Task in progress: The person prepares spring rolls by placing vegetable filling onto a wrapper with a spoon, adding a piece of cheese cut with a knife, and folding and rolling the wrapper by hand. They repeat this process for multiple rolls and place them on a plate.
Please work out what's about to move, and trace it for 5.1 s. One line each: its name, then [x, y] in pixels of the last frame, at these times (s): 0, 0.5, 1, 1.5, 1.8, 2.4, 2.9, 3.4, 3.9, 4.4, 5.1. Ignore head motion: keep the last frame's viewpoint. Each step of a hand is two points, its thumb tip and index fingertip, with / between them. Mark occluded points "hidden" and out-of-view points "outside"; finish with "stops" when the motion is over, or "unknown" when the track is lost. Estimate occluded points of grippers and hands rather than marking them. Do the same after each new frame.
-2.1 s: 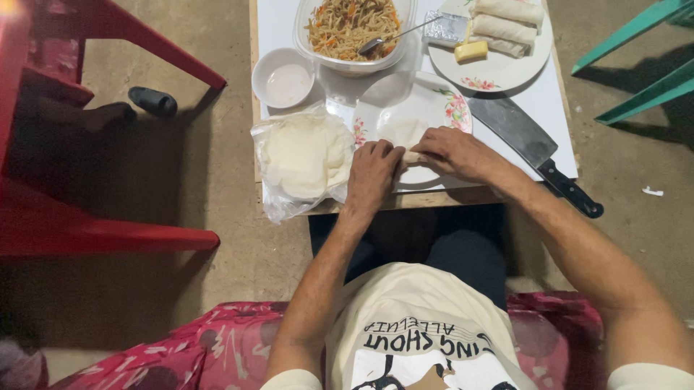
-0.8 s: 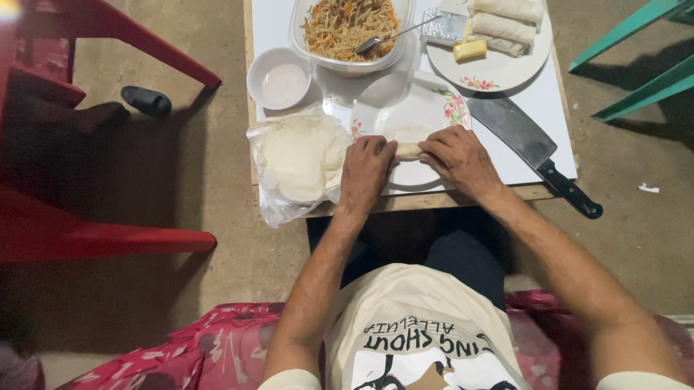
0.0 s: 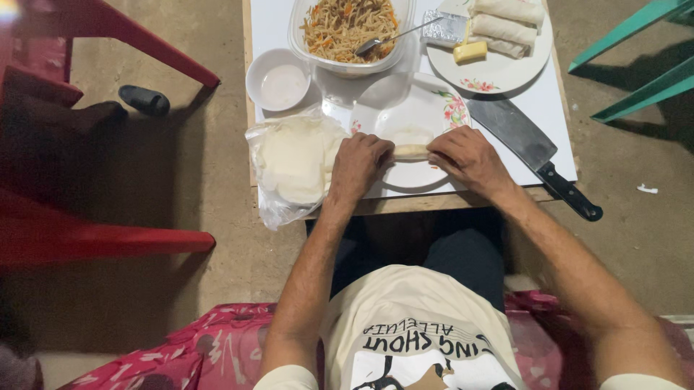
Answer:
spring roll: [409, 152] [406, 152] [402, 156] [402, 156] [402, 156] [402, 156] [406, 154] [404, 147] [405, 140] [405, 135] [407, 147]
left hand: [391, 161]/[391, 147] [388, 159]/[389, 144] [283, 98]/[284, 99] [300, 93]/[303, 88] [374, 130]/[387, 119] [370, 139]/[376, 116] [390, 162]/[389, 152] [392, 152]/[386, 147] [392, 155]/[390, 143] [390, 156]/[392, 138] [395, 162]/[396, 149]
right hand: [429, 163]/[430, 148] [426, 158]/[423, 139] [301, 111]/[293, 104] [315, 96]/[312, 91] [403, 117]/[393, 108] [455, 146]/[444, 123] [427, 163]/[422, 147] [429, 153]/[424, 141] [424, 150]/[423, 131] [419, 147]/[420, 132] [419, 165]/[423, 151]

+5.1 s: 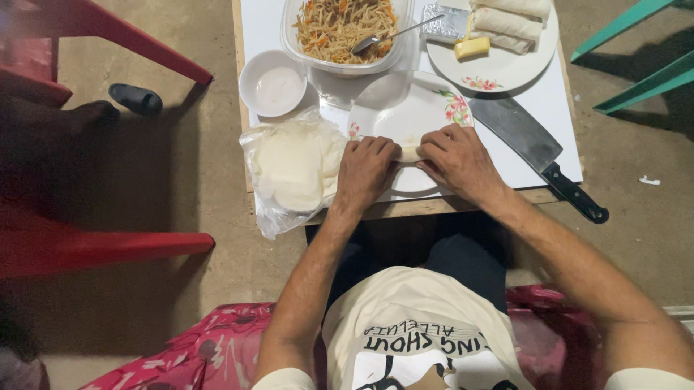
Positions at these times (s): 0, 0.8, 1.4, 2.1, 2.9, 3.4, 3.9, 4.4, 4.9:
spring roll: [408, 153] [403, 148] [404, 141] [425, 120] [492, 34] [496, 33] [490, 39] [494, 37] [451, 99]
left hand: [395, 164]/[396, 151] [393, 151]/[390, 143] [397, 153]/[393, 133] [404, 129]/[403, 119] [463, 43]/[479, 26] [465, 30]/[478, 9] [475, 30]/[474, 20] [481, 33]/[482, 14] [439, 89]/[434, 74]
right hand: [420, 167]/[424, 153] [416, 159]/[415, 140] [418, 150]/[413, 129] [459, 127]/[453, 117] [529, 47]/[522, 29] [530, 37]/[534, 23] [525, 39]/[527, 35] [525, 38]/[528, 31] [488, 93]/[489, 83]

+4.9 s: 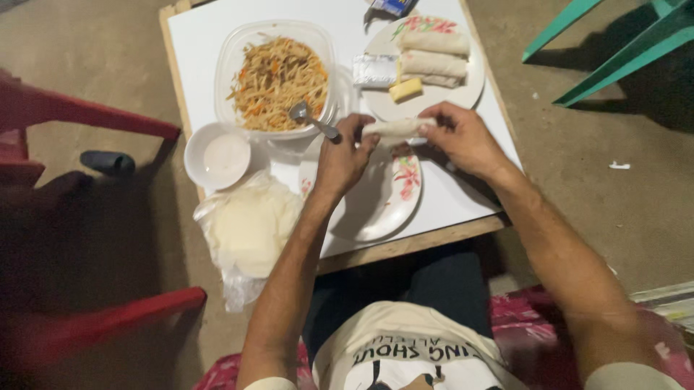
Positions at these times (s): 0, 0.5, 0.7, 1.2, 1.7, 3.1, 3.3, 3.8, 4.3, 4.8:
spring roll: [398, 129] [350, 188] [342, 200] [340, 223] [343, 227] [347, 202] [364, 190] [417, 148] [411, 155] [410, 152]
left hand: [376, 133]/[369, 118] [342, 187]/[338, 170] [342, 200]/[334, 179] [344, 218]/[340, 204] [349, 220]/[343, 206] [339, 200]/[338, 191] [356, 190]/[356, 173] [399, 156]/[403, 131] [393, 164]/[398, 139] [393, 167]/[396, 134]
right hand: [426, 128]/[427, 116] [373, 183]/[370, 165] [378, 190]/[372, 174] [369, 216]/[368, 206] [366, 222]/[366, 210] [373, 198]/[365, 184] [383, 185]/[377, 170] [425, 140]/[415, 136] [422, 157]/[411, 135] [417, 156]/[412, 135]

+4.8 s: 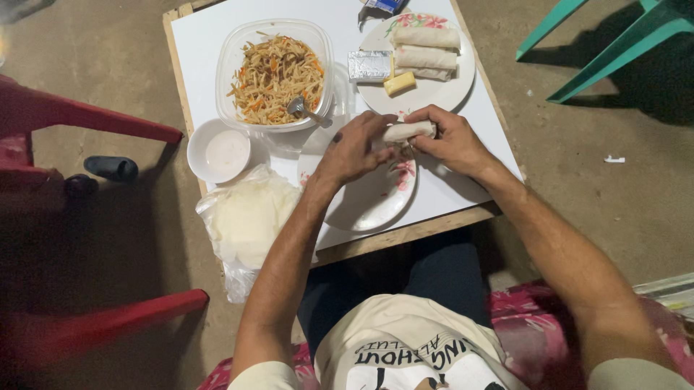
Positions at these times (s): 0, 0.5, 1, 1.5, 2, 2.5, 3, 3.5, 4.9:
spring roll: [407, 131] [435, 82] [432, 32] [432, 37] [415, 62] stops
left hand: [391, 153]/[393, 121] [407, 103]/[422, 78] [401, 59]/[409, 43] [405, 53]/[408, 40] [386, 67]/[387, 38] [371, 181]/[370, 169] [233, 235]/[229, 225] [238, 240]/[212, 232] [274, 248]/[211, 205]
right hand: [414, 142]/[409, 122] [441, 102]/[437, 90] [444, 57]/[442, 45] [452, 55]/[452, 46] [473, 53]/[473, 41] [380, 167]/[378, 157] [315, 206]/[313, 195] [287, 196]/[293, 190] [294, 207]/[288, 207]

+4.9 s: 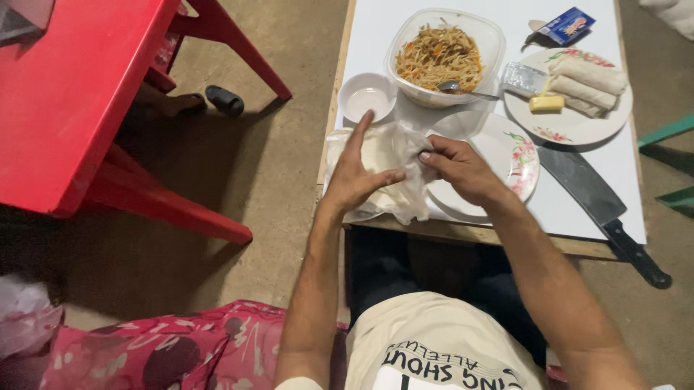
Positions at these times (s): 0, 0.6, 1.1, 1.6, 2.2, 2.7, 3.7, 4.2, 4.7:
metal spoon: [468, 92] [468, 92] [468, 92] [468, 92] [468, 92] [468, 92] [468, 92] [462, 80] [438, 92]
thin white spring roll wrapper: [403, 168] [477, 150] [471, 164] [476, 167] [485, 164] [478, 157] stops
left hand: [400, 177]/[368, 118] [448, 134]/[450, 129] [428, 181]/[434, 176] [442, 179]/[452, 156] [474, 181]/[467, 144] [463, 186]/[455, 149] [403, 139]/[403, 133] [412, 92]/[409, 89] [406, 97]/[403, 94]
right hand: [421, 156]/[411, 156] [505, 128]/[500, 123] [493, 203]/[489, 190] [490, 204]/[485, 183] [486, 196]/[507, 169] [487, 188]/[493, 164] [455, 143]/[454, 127] [473, 73]/[471, 74] [442, 98]/[437, 93]

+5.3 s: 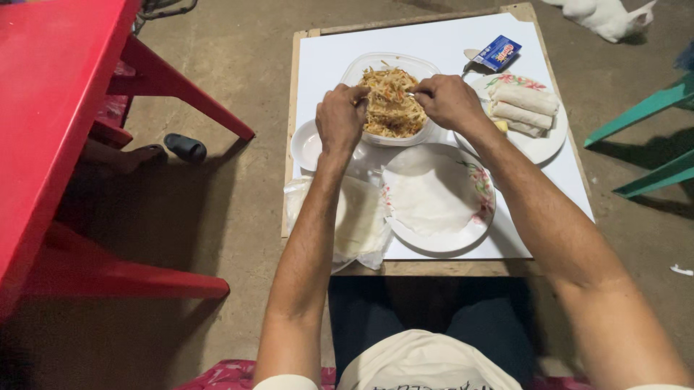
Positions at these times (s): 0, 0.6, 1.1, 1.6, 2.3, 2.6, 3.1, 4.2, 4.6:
metal spoon: [412, 94] [418, 98] [458, 179] [461, 194] [476, 187] [473, 190] [474, 184] [478, 177] [473, 189]
spoonful of vegetable filling: [388, 92] [394, 95] [435, 184] [436, 199] [439, 199] [444, 200] [443, 201] [437, 200] [437, 202]
left hand: [364, 101]/[366, 91] [393, 106]/[395, 80] [430, 186]/[429, 176] [426, 213]/[426, 190] [429, 205]/[427, 189] [439, 202]/[435, 193] [422, 198]/[428, 185] [403, 197]/[405, 191] [406, 198]/[405, 194]
right hand: [417, 97]/[415, 92] [423, 102]/[421, 98] [464, 182]/[459, 173] [469, 200]/[461, 191] [485, 197]/[484, 187] [479, 198]/[478, 189] [483, 194]/[481, 182] [482, 188]/[484, 177] [481, 202]/[484, 188]

